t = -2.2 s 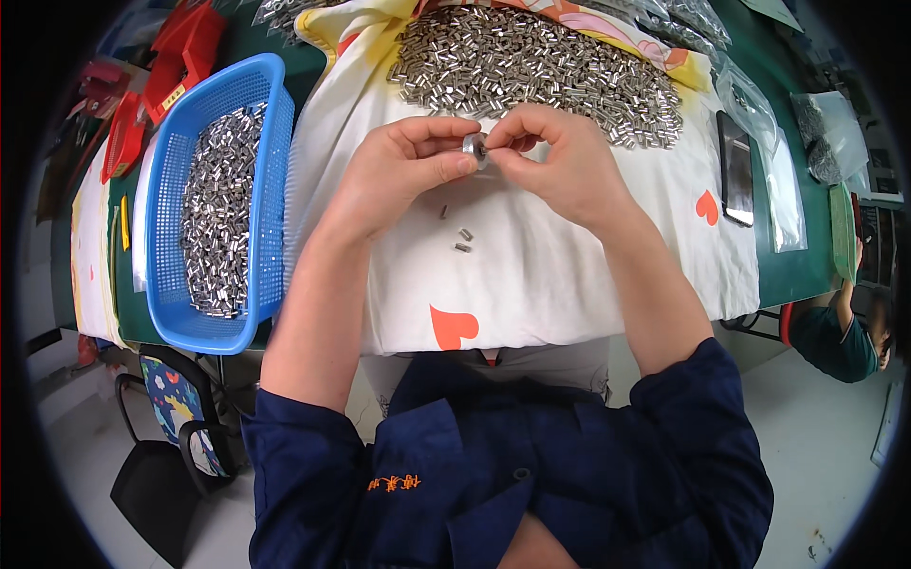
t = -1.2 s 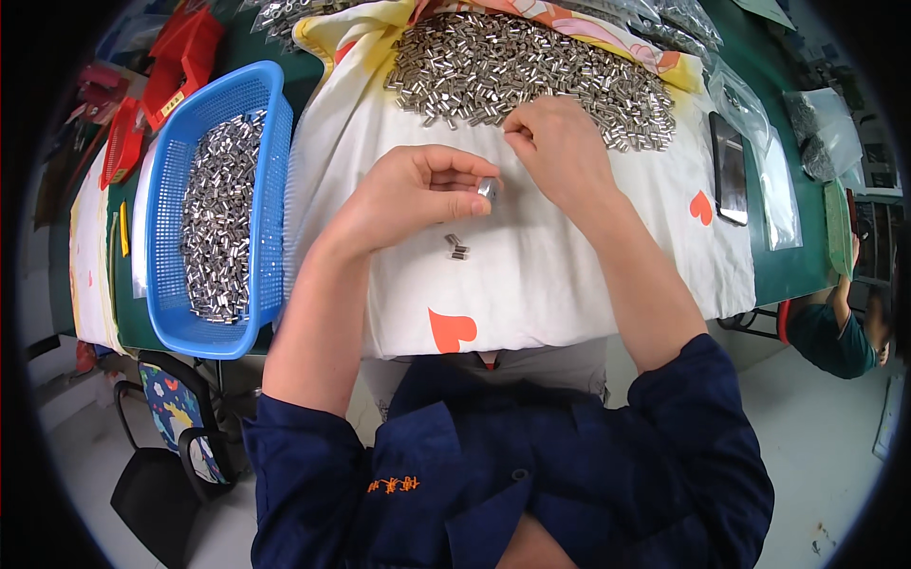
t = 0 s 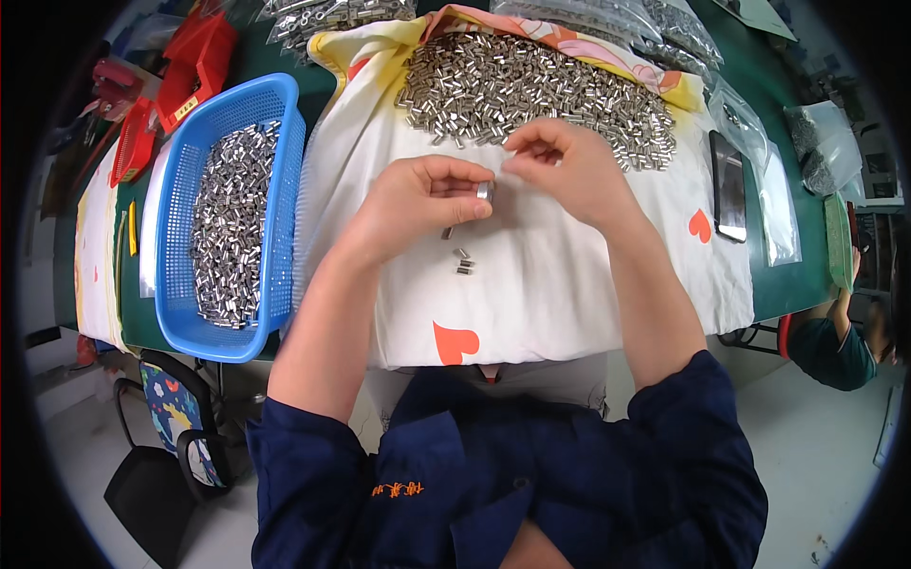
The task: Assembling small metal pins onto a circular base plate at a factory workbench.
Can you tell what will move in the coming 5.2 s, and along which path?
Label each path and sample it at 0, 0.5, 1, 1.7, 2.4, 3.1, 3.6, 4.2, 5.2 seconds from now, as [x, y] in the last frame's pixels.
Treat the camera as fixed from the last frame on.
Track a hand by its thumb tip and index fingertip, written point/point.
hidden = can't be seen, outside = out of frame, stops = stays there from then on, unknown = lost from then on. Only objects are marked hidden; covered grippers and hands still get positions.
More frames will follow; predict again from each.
round steel ring plate: [484, 192] [489, 193] [482, 177] [476, 175] [490, 192] [464, 175] [464, 176] [481, 196] [481, 171]
small metal pin: hidden [503, 144] [499, 150] [483, 175] [494, 252] stops
left hand: [481, 207]/[487, 179] [488, 210]/[495, 183] [479, 193]/[483, 167] [472, 184]/[476, 157] [486, 211]/[494, 186] [460, 189]/[464, 162] [459, 189]/[466, 163] [474, 206]/[484, 182] [472, 180]/[478, 153]
right hand: [517, 161]/[511, 150] [520, 154]/[516, 146] [508, 158]/[505, 146] [502, 177]/[499, 171] [519, 152]/[520, 149] [485, 184]/[485, 175] [488, 185]/[484, 182] [499, 188]/[503, 183] [504, 177]/[500, 169]

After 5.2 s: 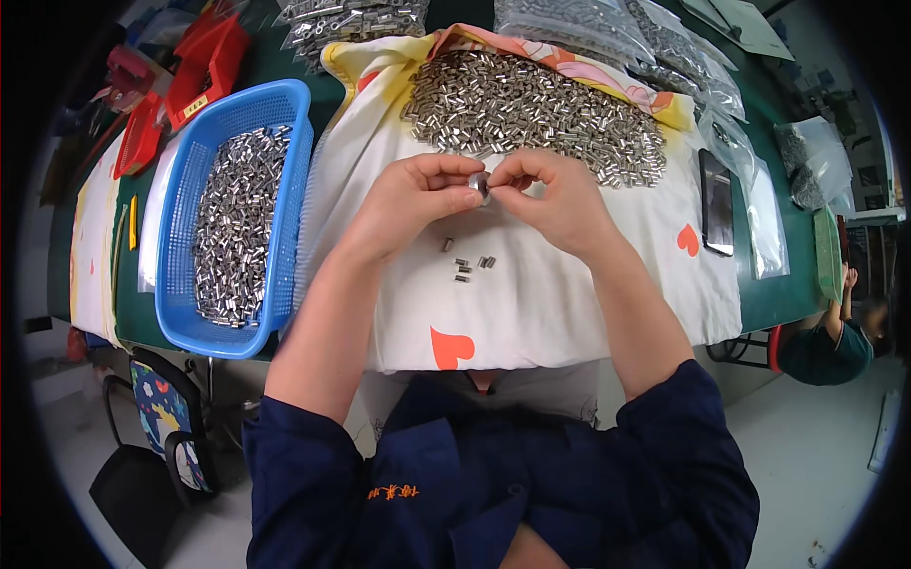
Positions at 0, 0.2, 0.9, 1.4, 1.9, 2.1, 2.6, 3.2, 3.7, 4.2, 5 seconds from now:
round steel ring plate: [480, 185] [480, 186] [493, 210] [475, 180] [480, 189] [487, 199] [482, 191] [475, 182] [477, 210] [473, 188] [479, 197]
small metal pin: hidden hidden [508, 159] [483, 180] [489, 190] hidden hidden hidden hidden hidden hidden
small metal pin: hidden hidden hidden hidden hidden hidden hidden hidden [534, 170] [484, 190] [487, 196]
left hand: [471, 194]/[477, 168] [476, 199]/[479, 174] [489, 228]/[496, 206] [470, 189]/[473, 162] [474, 199]/[478, 174] [483, 213]/[487, 188] [482, 208]/[485, 181] [472, 195]/[475, 172] [476, 220]/[480, 197] [468, 198]/[472, 171] [476, 208]/[479, 186]
right hand: [501, 191]/[498, 184] [501, 193]/[500, 186] [516, 164]/[520, 158] [500, 189]/[496, 182] [502, 192]/[498, 183] [516, 176]/[514, 167] [512, 169]/[511, 164] [496, 191]/[494, 185] [537, 169]/[546, 166] [500, 194]/[497, 189] [501, 200]/[497, 187]

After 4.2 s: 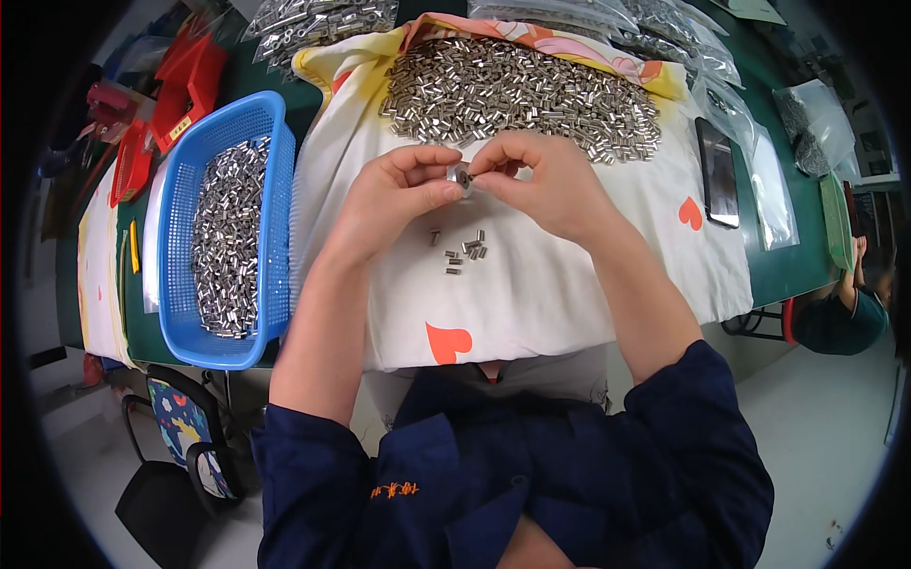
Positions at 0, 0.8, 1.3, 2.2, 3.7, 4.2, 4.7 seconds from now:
small metal pin: hidden hidden [505, 148] [470, 176] hidden hidden hidden
left hand: [453, 187]/[456, 159] [463, 197]/[465, 174] [462, 186]/[465, 159] [460, 188]/[464, 162] [458, 182]/[460, 153] [459, 189]/[462, 164] [469, 207]/[476, 181]
right hand: [485, 181]/[482, 176] [488, 187]/[484, 173] [516, 150]/[520, 145] [484, 185]/[480, 173] [485, 176]/[482, 170] [487, 184]/[482, 175] [481, 155]/[475, 144]

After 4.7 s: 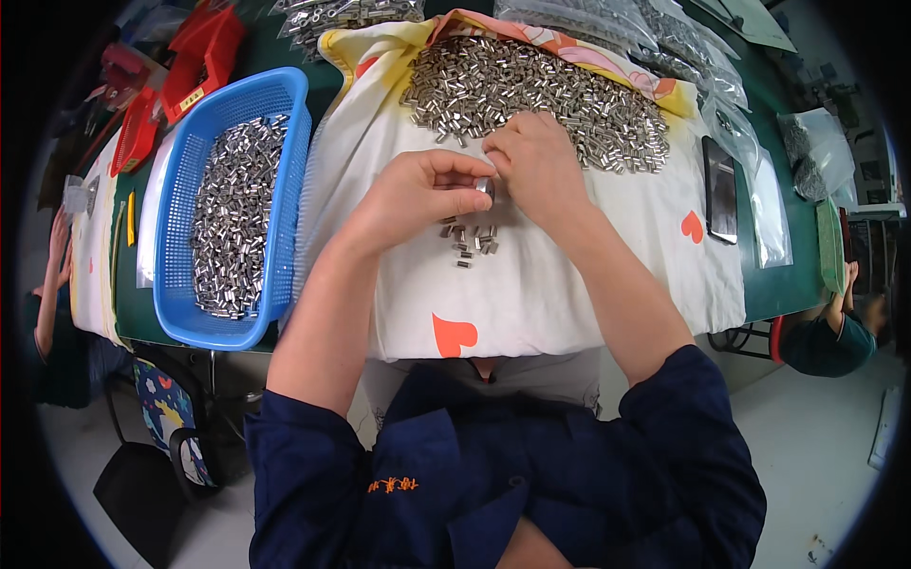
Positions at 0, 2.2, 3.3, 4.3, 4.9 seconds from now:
round steel ring plate: [484, 188] [516, 251] [483, 220] [524, 204] [482, 167]
left hand: [484, 203]/[491, 179] [510, 269]/[518, 243] [482, 229]/[483, 201] [511, 223]/[525, 199] [472, 179]/[481, 147]
right hand: [497, 154]/[492, 142] [499, 94]/[518, 68] [575, 94]/[577, 79] [522, 143]/[519, 135] [507, 165]/[505, 157]

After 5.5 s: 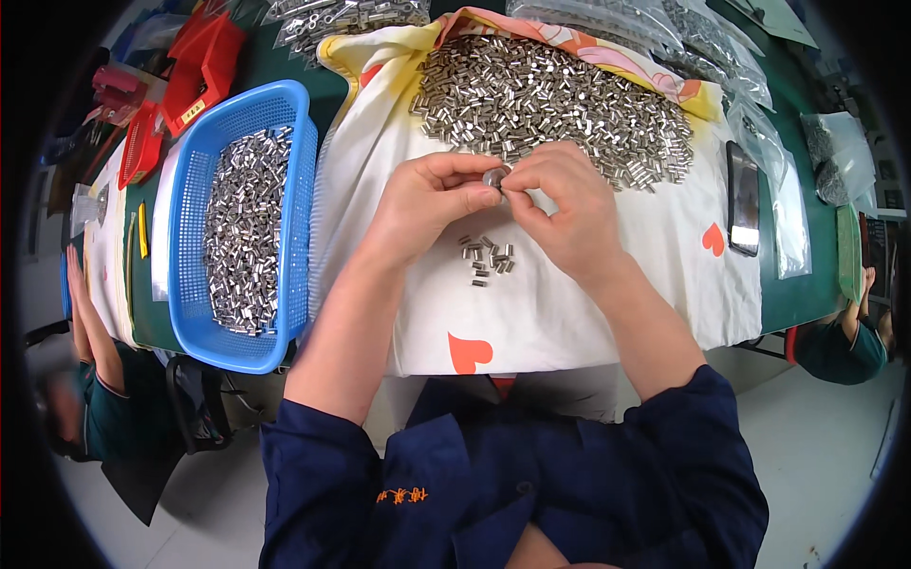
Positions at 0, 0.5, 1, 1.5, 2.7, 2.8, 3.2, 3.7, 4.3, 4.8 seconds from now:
round steel ring plate: [497, 181] [499, 192] [515, 213] [497, 180] [504, 194] [505, 194] [501, 191] [498, 182] [496, 186] [500, 197]
left hand: [488, 192]/[495, 164] [494, 202]/[501, 172] [508, 229]/[519, 204] [494, 195]/[497, 163] [505, 211]/[511, 182] [505, 211]/[511, 182] [499, 204]/[500, 173] [498, 198]/[499, 170] [494, 198]/[498, 169] [501, 212]/[505, 184]
right hand: [516, 190]/[521, 183] [516, 196]/[519, 185] [536, 166]/[534, 159] [521, 185]/[518, 179] [545, 175]/[541, 174] [544, 178]/[541, 179] [527, 188]/[522, 182] [522, 194]/[526, 192] stops

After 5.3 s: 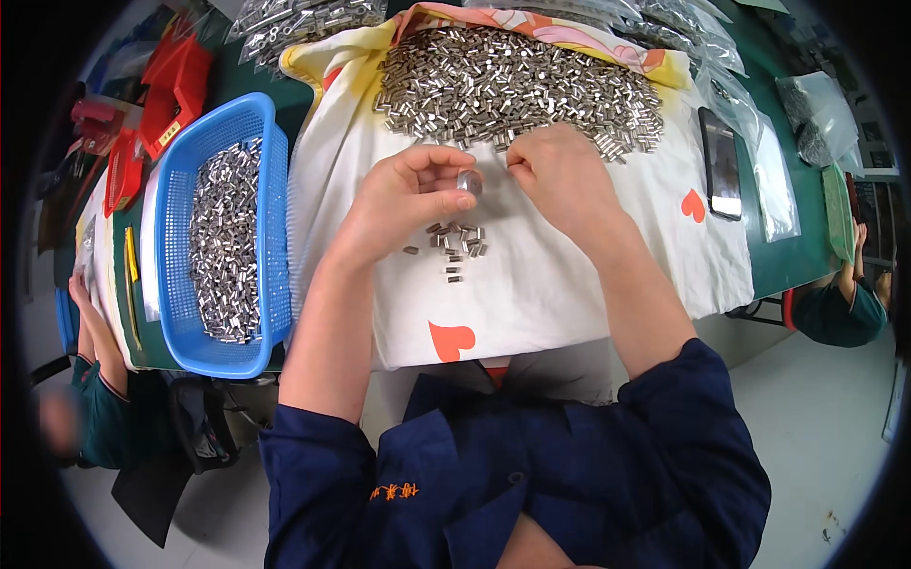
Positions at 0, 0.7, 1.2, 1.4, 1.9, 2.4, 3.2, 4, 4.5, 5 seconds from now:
round steel ring plate: [470, 182] [467, 179] [474, 198] [471, 186] [462, 173] [465, 171] [465, 172] [478, 202] [472, 183] [466, 174]
small metal pin: hidden hidden hidden [498, 148] [475, 168] [472, 172] hidden hidden hidden hidden
small metal pin: hidden hidden hidden hidden hidden hidden hidden [518, 157] [497, 150] [473, 174]
left hand: [468, 196]/[470, 164] [468, 193]/[466, 168] [466, 216]/[474, 183] [472, 205]/[475, 170] [459, 186]/[462, 151] [465, 185]/[465, 159] [465, 187]/[462, 160] [472, 221]/[481, 190] [470, 196]/[475, 170] [464, 186]/[467, 159]
right hand: [519, 165]/[522, 165] [491, 185]/[491, 184] [501, 163]/[509, 152] [511, 147]/[509, 146] [495, 173]/[493, 165] [491, 182]/[496, 177] [488, 182]/[492, 179] [532, 154]/[530, 146] [510, 154]/[514, 157] [488, 184]/[485, 172]

